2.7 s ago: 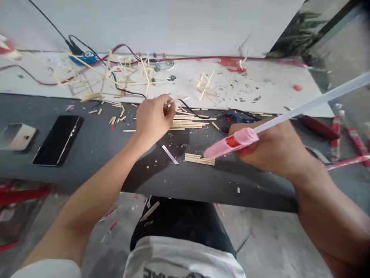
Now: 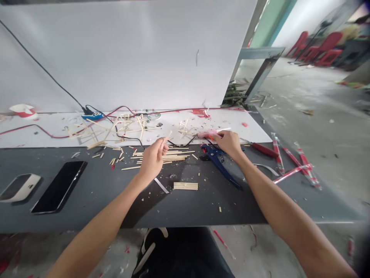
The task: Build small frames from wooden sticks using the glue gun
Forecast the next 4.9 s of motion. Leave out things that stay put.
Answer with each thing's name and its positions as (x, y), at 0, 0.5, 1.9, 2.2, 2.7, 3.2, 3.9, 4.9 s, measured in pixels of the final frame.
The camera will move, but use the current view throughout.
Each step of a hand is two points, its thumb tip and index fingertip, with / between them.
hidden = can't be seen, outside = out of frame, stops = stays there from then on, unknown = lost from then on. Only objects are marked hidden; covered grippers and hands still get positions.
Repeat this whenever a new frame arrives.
single wooden stick: (166, 140) (194, 156) (190, 177) stops
left hand: (165, 144)/(170, 141) (188, 167)/(190, 173) (180, 190)/(182, 182) (180, 191)/(181, 183) stops
right hand: (213, 134)/(217, 141) (191, 159)/(188, 163) (188, 177)/(189, 182) (188, 177)/(188, 182) (188, 178)/(188, 183) (187, 178)/(188, 183) stops

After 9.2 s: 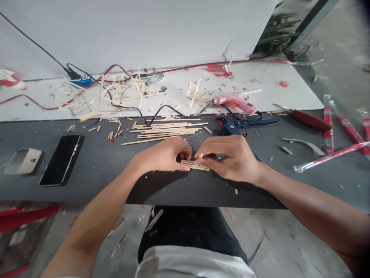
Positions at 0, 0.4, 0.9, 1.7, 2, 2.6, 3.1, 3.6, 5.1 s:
single wooden stick: (199, 158) (200, 158) (200, 157) (200, 157) (200, 156) (200, 157) (201, 158) (200, 159) (198, 169)
right hand: (198, 160)/(199, 161) (198, 164)/(198, 154) (199, 158)/(198, 158) (199, 158)/(200, 160) (199, 158)/(198, 159) (198, 160)/(198, 155) (209, 143)/(204, 144) (205, 151)/(200, 158) (214, 143)/(209, 146)

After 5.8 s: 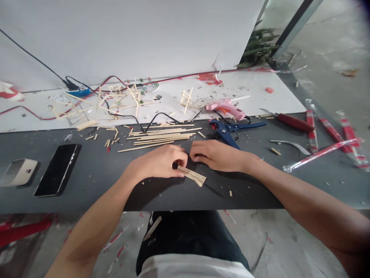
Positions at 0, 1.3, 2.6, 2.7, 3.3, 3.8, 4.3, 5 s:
flat panel of glued wooden sticks: (192, 175) (191, 171) (191, 171) (191, 171) (191, 171) (191, 169) (190, 145) (184, 127)
single wooden stick: (198, 181) (192, 166) (192, 167) (193, 166) (195, 165) (194, 177) (186, 165) (183, 143)
left hand: (183, 173)/(181, 171) (183, 172)/(181, 169) (183, 172)/(182, 169) (182, 173)/(182, 169) (181, 173)/(183, 168) (183, 170)/(182, 168) (183, 146)/(182, 148) (178, 134)/(175, 136)
right hand: (197, 157)/(194, 164) (194, 166)/(188, 172) (192, 171)/(187, 163) (193, 168)/(189, 161) (196, 166)/(192, 159) (197, 151)/(195, 147) (203, 132)/(202, 134) (184, 154)/(184, 153)

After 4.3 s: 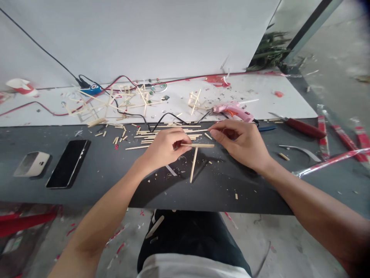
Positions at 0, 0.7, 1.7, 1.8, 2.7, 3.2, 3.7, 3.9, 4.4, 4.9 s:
flat panel of glued wooden sticks: (198, 145) (193, 127) (197, 141) (196, 142) (195, 154) (194, 155) (194, 155) (194, 155) (197, 154) (198, 154)
single wooden stick: (194, 164) (191, 143) (222, 134) (222, 135) (205, 144) (204, 144) stops
left hand: (191, 146)/(189, 148) (188, 133)/(184, 135) (196, 144)/(192, 150) (197, 145)/(192, 150) (192, 153)/(191, 154) (192, 156)/(191, 159) (194, 156)/(190, 159) (197, 156)/(190, 159) (193, 157)/(191, 158) (192, 157)/(191, 159)
right hand: (212, 132)/(211, 134) (192, 154)/(191, 153) (214, 134)/(210, 139) (214, 136)/(210, 142) (203, 144)/(203, 150) (202, 145)/(202, 151) (201, 147)/(201, 152) (200, 147)/(201, 151) (200, 145)/(200, 146) (204, 146)/(204, 138)

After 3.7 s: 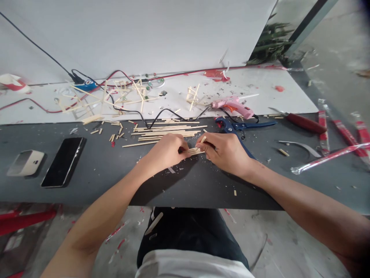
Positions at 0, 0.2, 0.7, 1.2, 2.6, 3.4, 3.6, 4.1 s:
right hand: (199, 143)/(200, 149) (198, 143)/(199, 148) (198, 142)/(198, 143) (202, 142)/(202, 134) (197, 144)/(194, 144) (196, 143)/(195, 143) (195, 143)/(199, 146) (196, 141)/(202, 144)

